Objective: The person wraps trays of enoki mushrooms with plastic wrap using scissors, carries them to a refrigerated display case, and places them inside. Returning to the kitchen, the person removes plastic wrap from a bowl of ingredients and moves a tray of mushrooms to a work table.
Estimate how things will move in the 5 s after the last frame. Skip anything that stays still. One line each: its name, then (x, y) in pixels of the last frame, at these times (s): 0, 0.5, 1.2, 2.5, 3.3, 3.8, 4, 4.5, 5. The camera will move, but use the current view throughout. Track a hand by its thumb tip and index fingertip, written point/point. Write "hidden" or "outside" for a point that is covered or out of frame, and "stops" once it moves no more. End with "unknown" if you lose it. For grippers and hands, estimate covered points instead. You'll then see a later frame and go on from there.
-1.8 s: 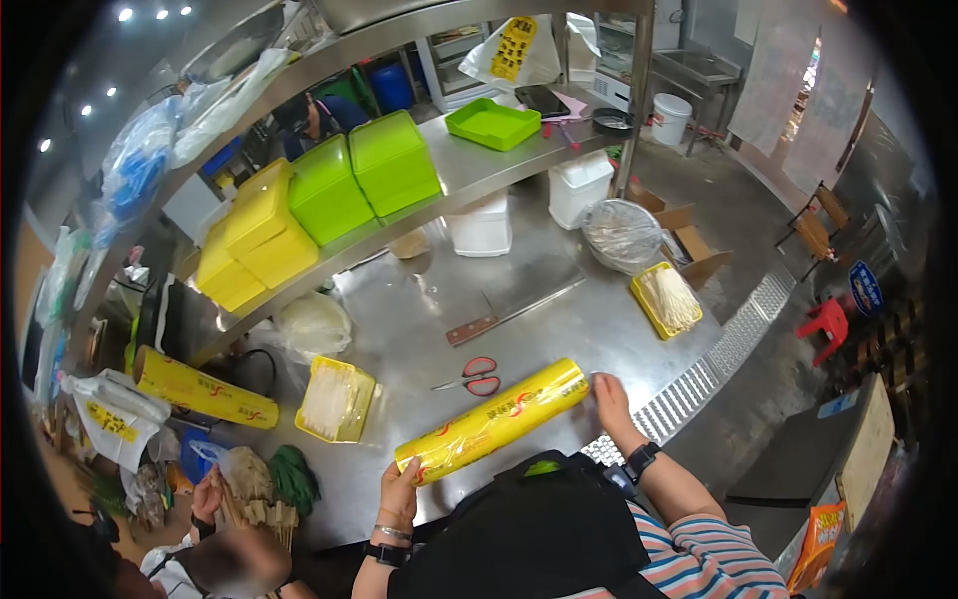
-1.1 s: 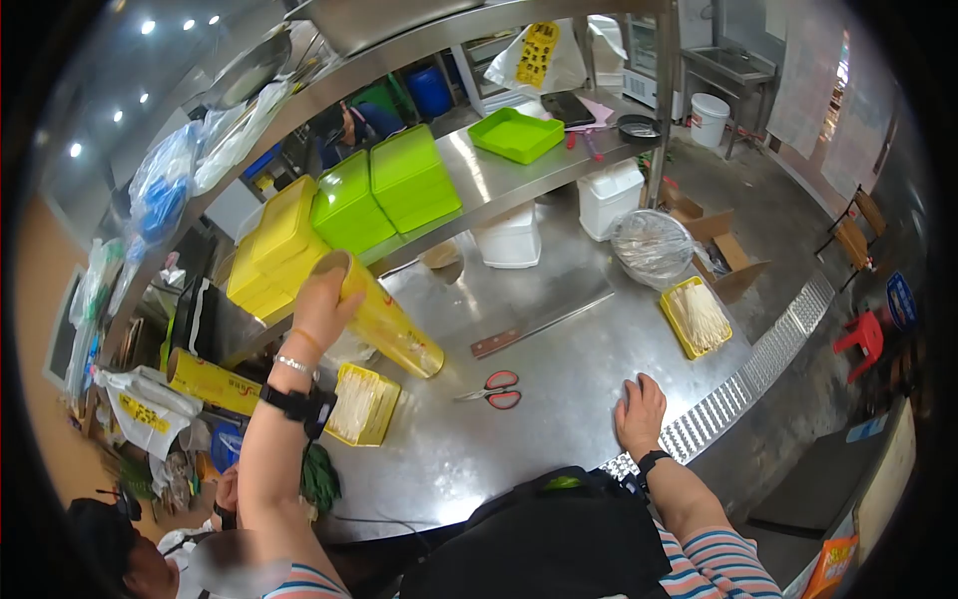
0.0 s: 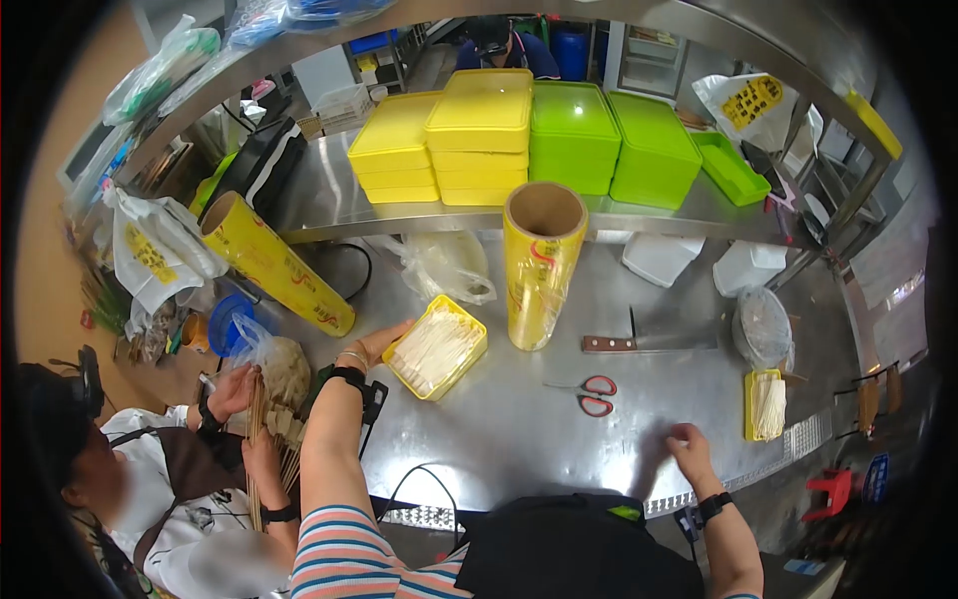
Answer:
stack of wrapped yellow enoki trays: (436, 347) (467, 371) (531, 437) (532, 434) (535, 432) (535, 434) (532, 434) (529, 435) (543, 439)
left hand: (411, 314)/(424, 332) (444, 338)/(460, 349) (492, 427)/(491, 420) (487, 440)/(485, 418) (488, 426)/(485, 403) (499, 417)/(496, 399) (488, 425)/(482, 411) (478, 437)/(489, 427) (501, 427)/(515, 418)
right hand: (669, 441)/(674, 427) (489, 373)/(489, 368) (553, 418)/(545, 420) (561, 411)/(553, 402) (561, 412)/(554, 405) (561, 413)/(553, 408) (579, 384)/(576, 374) (571, 403)/(555, 398) (566, 458)/(567, 432)

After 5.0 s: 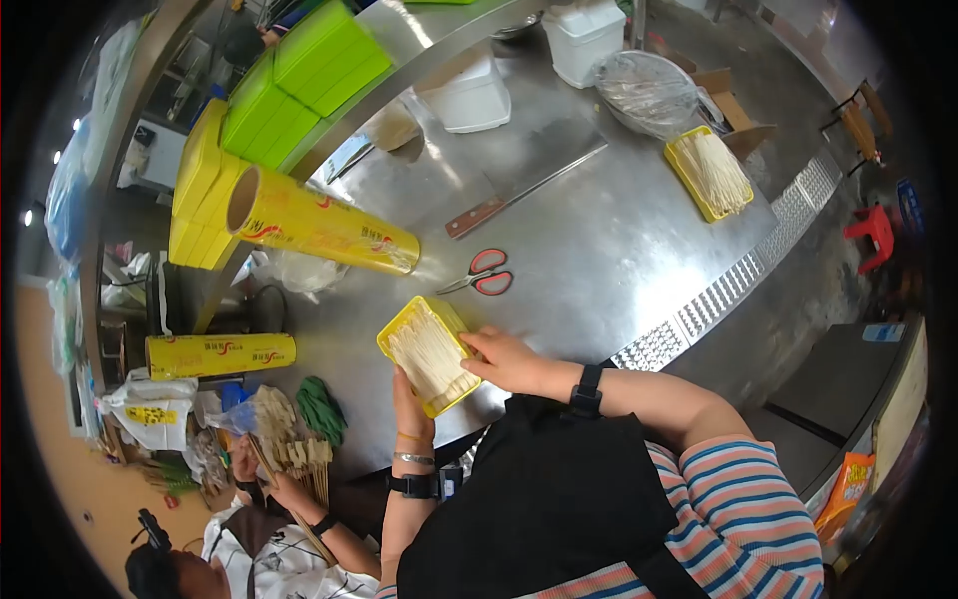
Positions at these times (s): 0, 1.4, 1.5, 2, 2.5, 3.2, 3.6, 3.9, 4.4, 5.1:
stack of wrapped yellow enoki trays: (430, 353) (431, 353) (432, 353) (427, 351) (428, 354) (430, 357) (431, 356) (432, 355) (439, 374) (544, 395)
left hand: (397, 362)/(416, 344) (400, 369)/(417, 355) (402, 371)/(416, 356) (395, 367)/(414, 352) (405, 369)/(418, 356) (382, 358)/(412, 332) (378, 357)/(404, 325) (386, 363)/(407, 333) (397, 360)/(426, 336) (479, 375)/(531, 339)
right hand: (463, 361)/(459, 332) (465, 358)/(467, 348) (464, 361)/(468, 351) (464, 364)/(460, 349) (468, 370)/(463, 349) (433, 327)/(437, 297) (435, 324)/(440, 300) (442, 322)/(438, 317) (436, 344)/(439, 335) (565, 383)/(571, 305)

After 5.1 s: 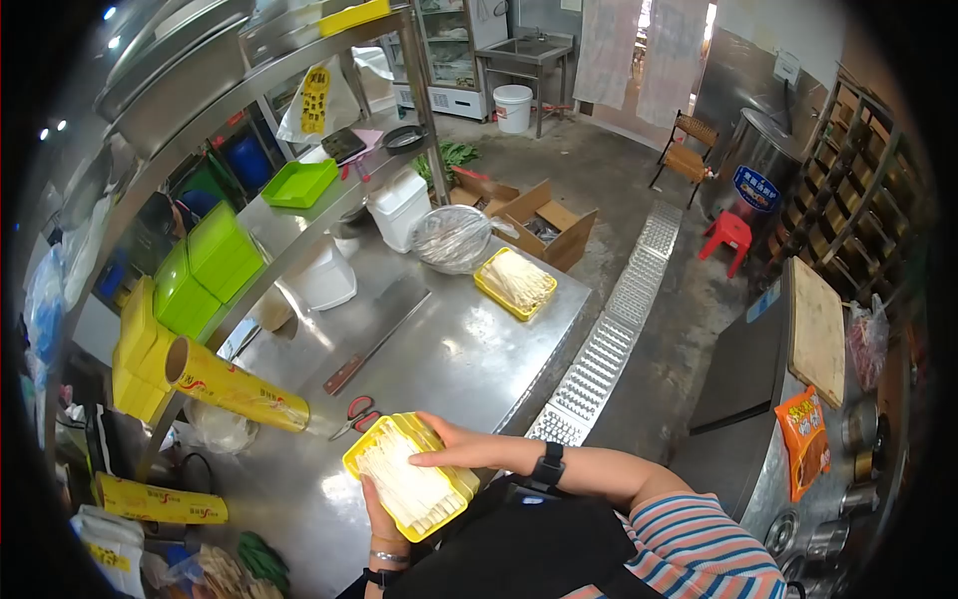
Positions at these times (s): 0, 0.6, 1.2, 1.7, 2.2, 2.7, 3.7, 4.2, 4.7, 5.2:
stack of wrapped yellow enoki trays: (409, 476) (422, 496) (354, 488) (359, 481) (359, 481) (359, 481) (367, 472) (365, 463) (373, 468) (370, 486)
left hand: (358, 472)/(394, 445) (373, 507)/(392, 483) (316, 498)/(332, 483) (316, 518)/(316, 519) (415, 443)/(405, 442) (428, 436)/(422, 435) (341, 487)/(356, 476) (341, 484)/(355, 471) (351, 487)/(365, 467) (339, 507)/(355, 483)
right hand: (411, 457)/(412, 411) (576, 378)/(561, 384) (558, 340)/(552, 345) (530, 229)/(524, 231) (491, 234)/(489, 233) (502, 234)/(497, 234) (448, 398)/(446, 402) (376, 447)/(383, 453) (388, 445)/(396, 453) (445, 388)/(440, 397)

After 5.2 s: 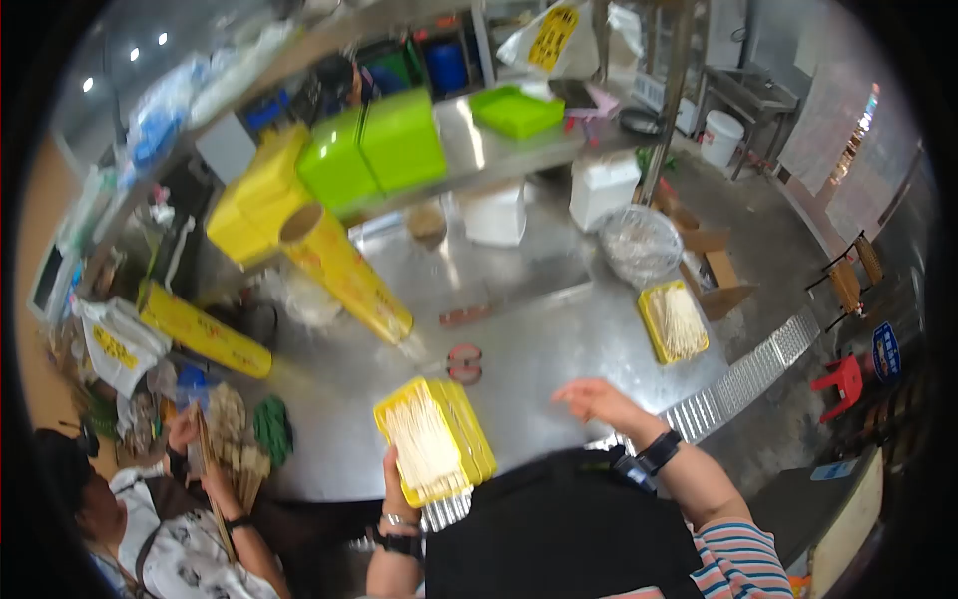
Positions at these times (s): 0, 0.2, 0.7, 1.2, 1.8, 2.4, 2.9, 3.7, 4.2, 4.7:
stack of wrapped yellow enoki trays: (433, 440) (437, 430) (627, 402) (768, 355) (813, 271) (832, 216) (833, 183) (832, 152) (845, 149) (849, 139)
right hand: (566, 393)/(555, 398) (623, 386)/(622, 403) (722, 417)/(714, 426) (840, 437)/(834, 440) (834, 381)/(828, 369) (852, 328)/(844, 321) (866, 272)/(861, 270) (859, 214)/(857, 216) (864, 158)/(862, 157) (881, 176)/(885, 172)

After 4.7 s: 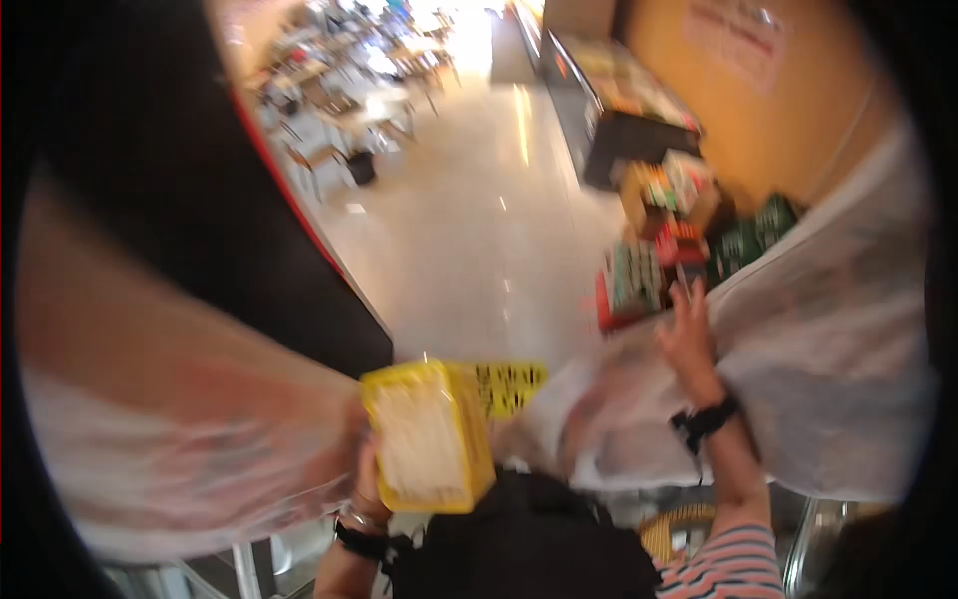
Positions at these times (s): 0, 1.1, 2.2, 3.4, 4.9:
stack of wrapped yellow enoki trays: (427, 436) hidden hidden hidden (538, 16)
right hand: (662, 324)/(677, 282) (596, 142)/(573, 163) (532, 47)/(523, 55) (534, 30)/(535, 32) (572, 20)/(571, 22)

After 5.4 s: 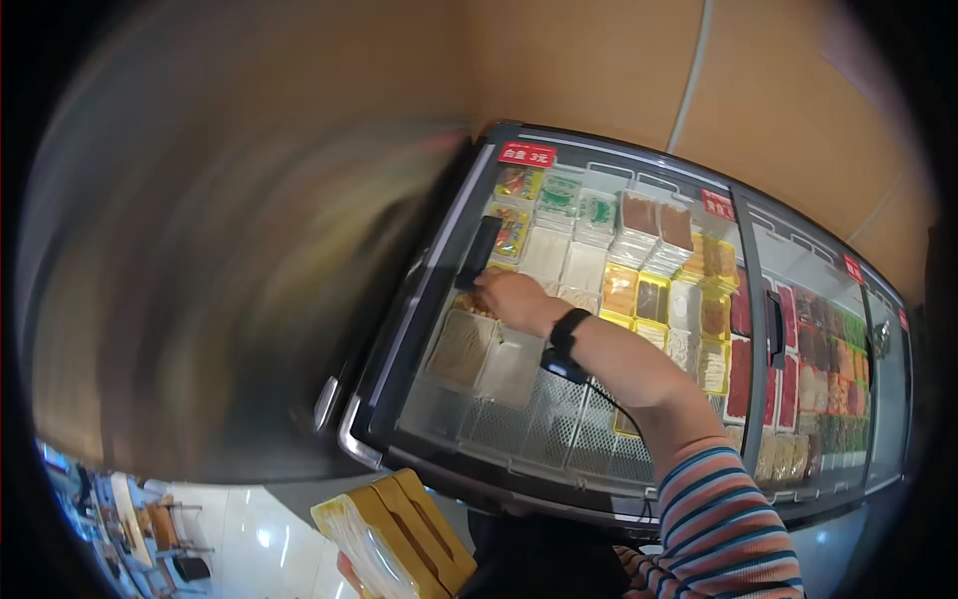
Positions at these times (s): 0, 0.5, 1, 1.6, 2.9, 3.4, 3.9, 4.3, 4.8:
stack of wrapped yellow enoki trays: hidden hidden hidden (585, 380) (603, 400) (616, 376) stops
single wrapped yellow enoki tray: hidden hidden hidden hidden hidden (581, 398) (546, 399) stops
sliding glass display case lid: (576, 314) (602, 300) (654, 323) (739, 356) (727, 340) stops
right hand: (488, 295)/(480, 284) (459, 279)/(468, 274) (572, 298)/(582, 299) (698, 368)/(713, 346) stops

